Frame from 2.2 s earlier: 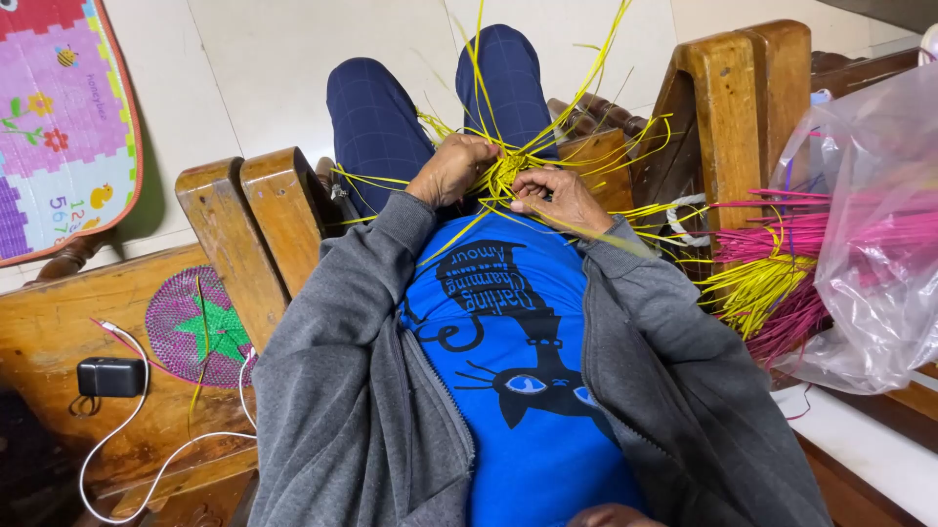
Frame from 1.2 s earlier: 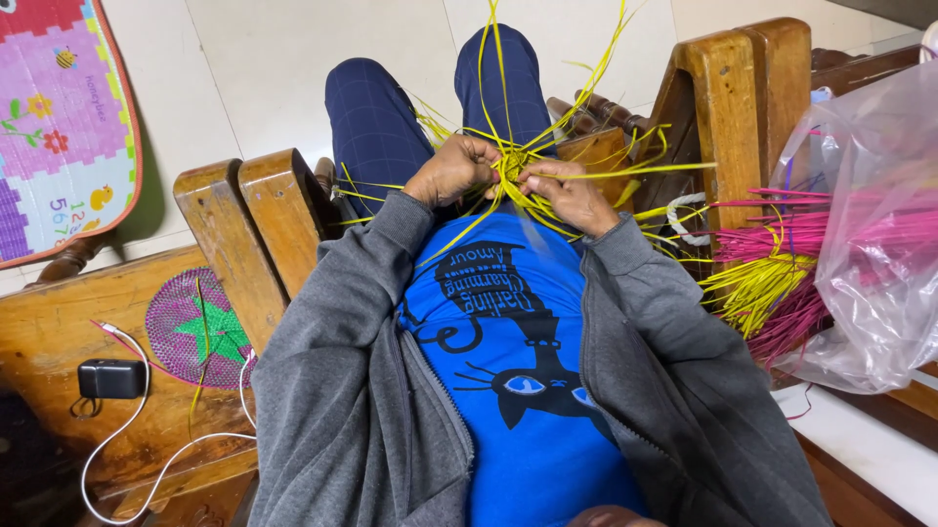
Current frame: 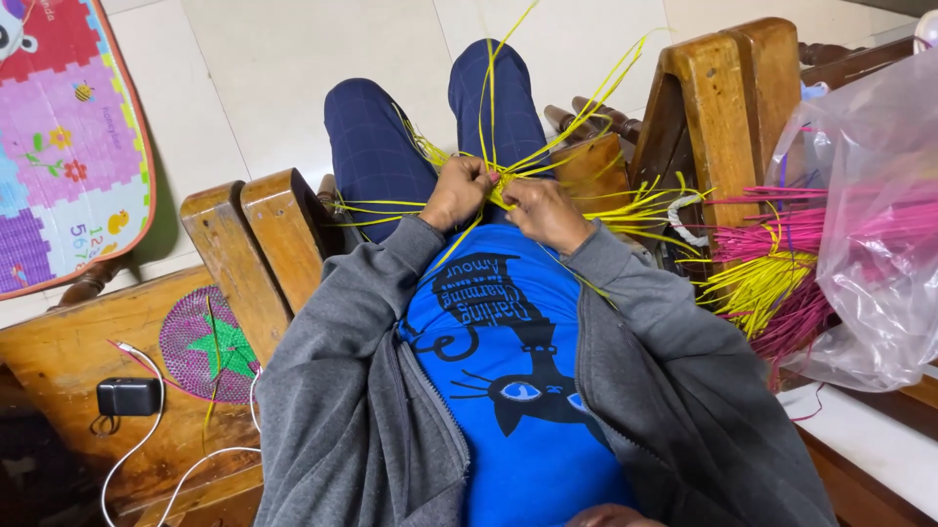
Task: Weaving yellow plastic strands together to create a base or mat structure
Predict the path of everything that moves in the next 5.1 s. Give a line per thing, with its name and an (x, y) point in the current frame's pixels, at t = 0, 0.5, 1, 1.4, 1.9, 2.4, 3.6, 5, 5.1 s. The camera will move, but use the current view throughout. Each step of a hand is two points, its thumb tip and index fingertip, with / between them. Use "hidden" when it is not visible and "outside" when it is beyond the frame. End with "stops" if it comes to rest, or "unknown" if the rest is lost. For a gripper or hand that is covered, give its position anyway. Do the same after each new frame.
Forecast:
right hand: (508, 213)/(509, 207) (540, 194)/(528, 190) (508, 86)/(523, 100) (483, 225)/(462, 212) (550, 178)/(550, 177) (901, 56)/(833, 18) (842, 44)/(804, 9) (830, 44)/(802, 9) (830, 43)/(800, 9)

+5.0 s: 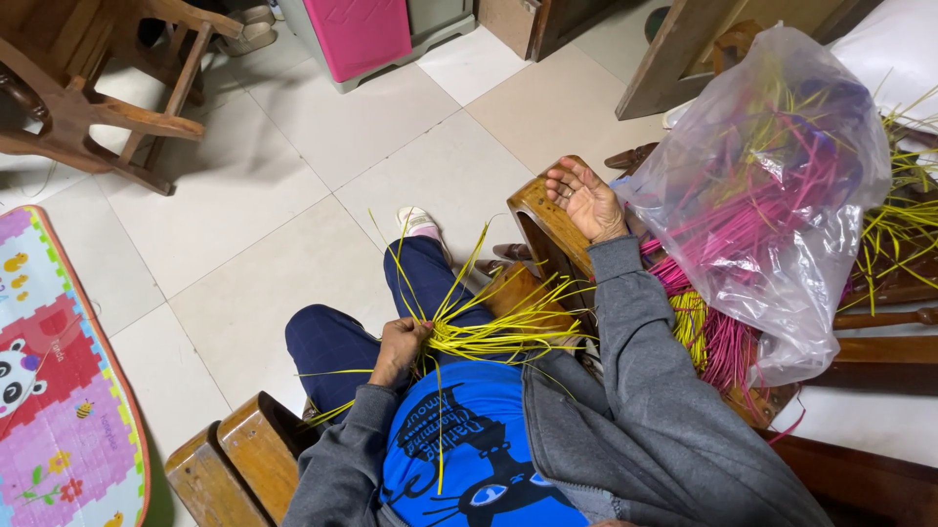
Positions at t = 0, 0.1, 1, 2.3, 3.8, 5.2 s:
right hand: (587, 167)/(562, 157) (587, 167)/(561, 157) (580, 170)/(560, 160) (547, 158)/(530, 155) (648, 272)/(649, 271) (691, 343)/(698, 333)

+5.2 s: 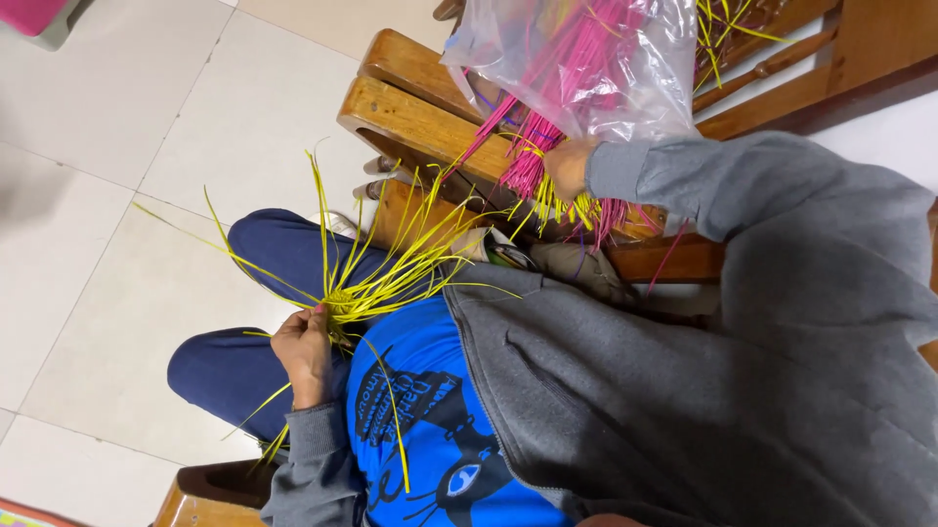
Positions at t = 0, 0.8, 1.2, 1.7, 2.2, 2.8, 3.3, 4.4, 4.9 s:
yellow woven base with radiating strands: (336, 309) (270, 400) (270, 400) (270, 400) (270, 400) (270, 400) (270, 400) (270, 400) (323, 320)
single yellow plastic strand: hidden (379, 249) (389, 234) (289, 216) (280, 156) (299, 310) hidden (219, 349) (313, 259)
left hand: (318, 307)/(322, 316) (269, 351)/(275, 316) (285, 342)/(294, 333) (146, 412)/(150, 397) (284, 347)/(293, 344) (287, 407)/(296, 395) outside outside (303, 322)/(309, 316)
right hand: (569, 198)/(571, 185) (304, 336)/(316, 334) (292, 325)/(315, 325) (432, 52)/(418, 57) (344, 236)/(310, 178) (302, 224)/(290, 230) (390, 54)/(393, 57) (321, 220)/(317, 226) (325, 269)/(324, 272)

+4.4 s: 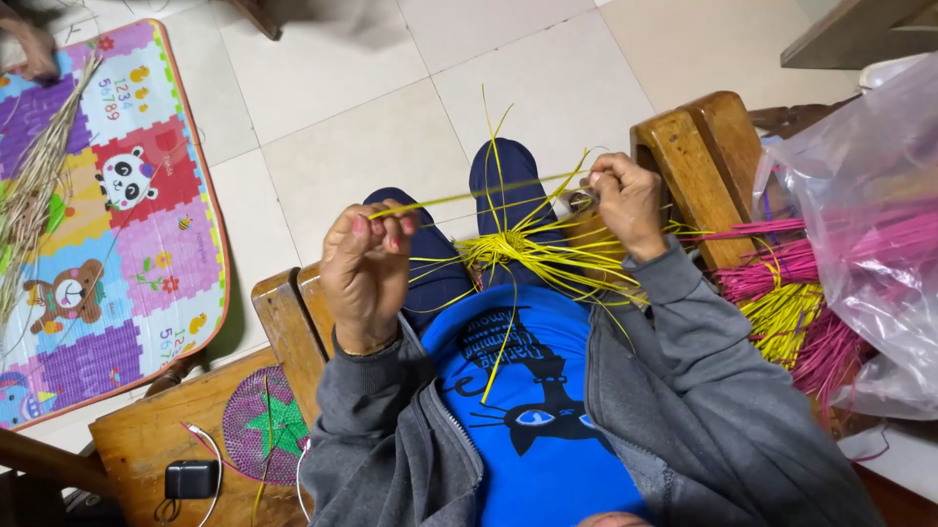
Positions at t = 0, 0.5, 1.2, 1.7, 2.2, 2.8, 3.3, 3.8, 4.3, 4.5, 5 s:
yellow woven base with radiating strands: (498, 247) (508, 245) (511, 238) (517, 244) stops
single yellow plastic strand: (484, 192) (552, 198) hidden hidden hidden hidden hidden hidden hidden hidden hidden
left hand: (360, 216)/(380, 235) (494, 234)/(502, 233) (508, 230)/(510, 239) (512, 235)/(512, 247) (512, 240)/(510, 250) (506, 245)/(507, 252) (511, 244)/(516, 242) (519, 243)/(518, 249) (513, 248)/(519, 250) (512, 246)/(514, 254) (518, 241)/(518, 235)
right hand: (594, 175)/(590, 176) (561, 210)/(560, 210) (515, 242)/(523, 241) (524, 248)/(534, 256) (535, 238)/(528, 222) (514, 252)/(503, 244) (512, 242)/(508, 231) (529, 236)/(509, 237) (516, 241)/(513, 231) (523, 255)/(516, 257) (513, 228)/(506, 230)

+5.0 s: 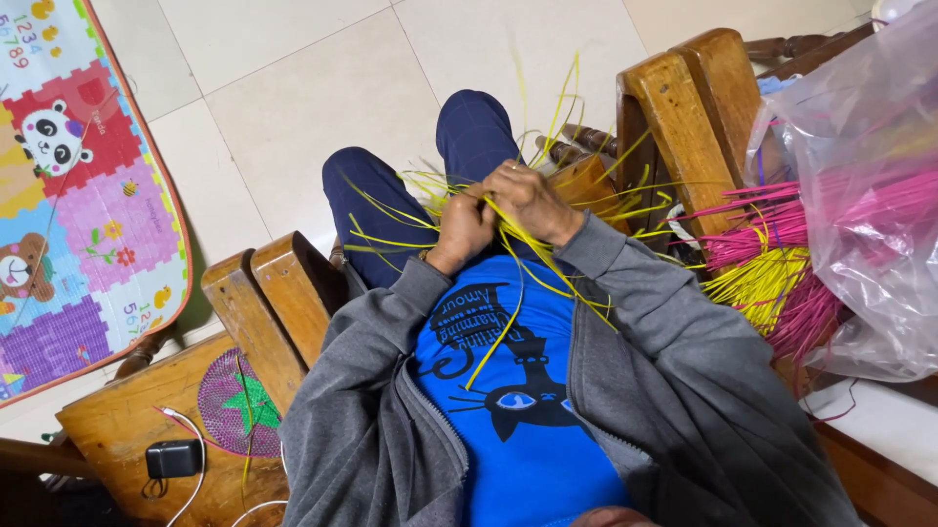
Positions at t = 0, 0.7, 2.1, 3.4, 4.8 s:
left hand: (495, 201)/(495, 194) (485, 196)/(489, 205) (488, 201)/(490, 202) (483, 204)/(483, 206) (489, 206)/(470, 220)
right hand: (489, 188)/(481, 191) (501, 210)/(508, 213) (491, 227)/(503, 227) (476, 210)/(512, 208) (777, 299)/(765, 297)

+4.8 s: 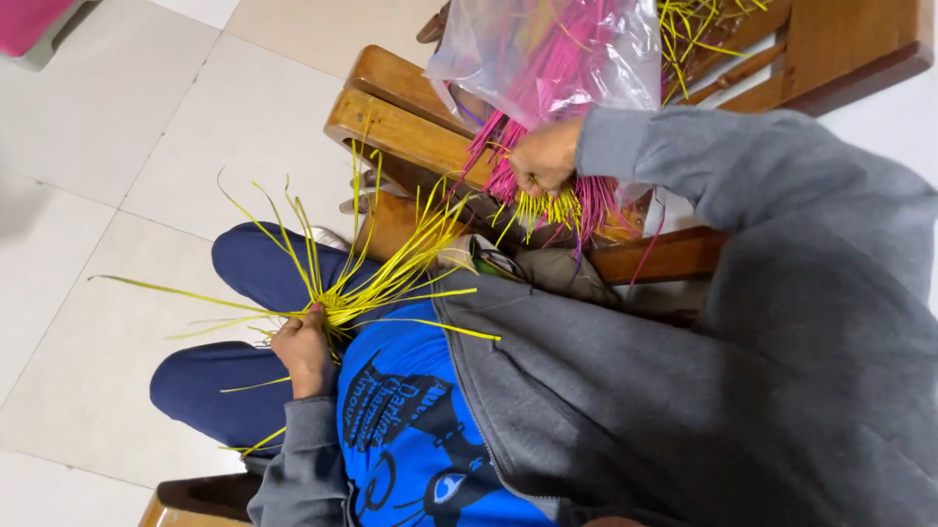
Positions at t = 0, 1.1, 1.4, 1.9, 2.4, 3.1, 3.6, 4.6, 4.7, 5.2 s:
yellow woven base with radiating strands: (333, 309) (308, 321) stops
single yellow plastic strand: hidden (395, 226) (389, 225) (282, 281) (153, 223) (279, 354) (207, 313) outside outside (189, 342)
left hand: (320, 308)/(314, 332) (267, 339)/(284, 334) (276, 343)/(287, 334) (260, 407)/(269, 403) (118, 452)/(120, 454) (291, 370)/(304, 365) outside (200, 360)/(193, 350) (199, 362)/(190, 350) outside
right hand: (557, 195)/(550, 200) (289, 316)/(283, 334) (289, 316)/(294, 324) (310, 180)/(323, 197) (309, 135)/(320, 120) (275, 340)/(258, 354) (310, 93)/(309, 111) (225, 325)/(223, 321) (225, 325)/(223, 319) (301, 212)/(301, 216)

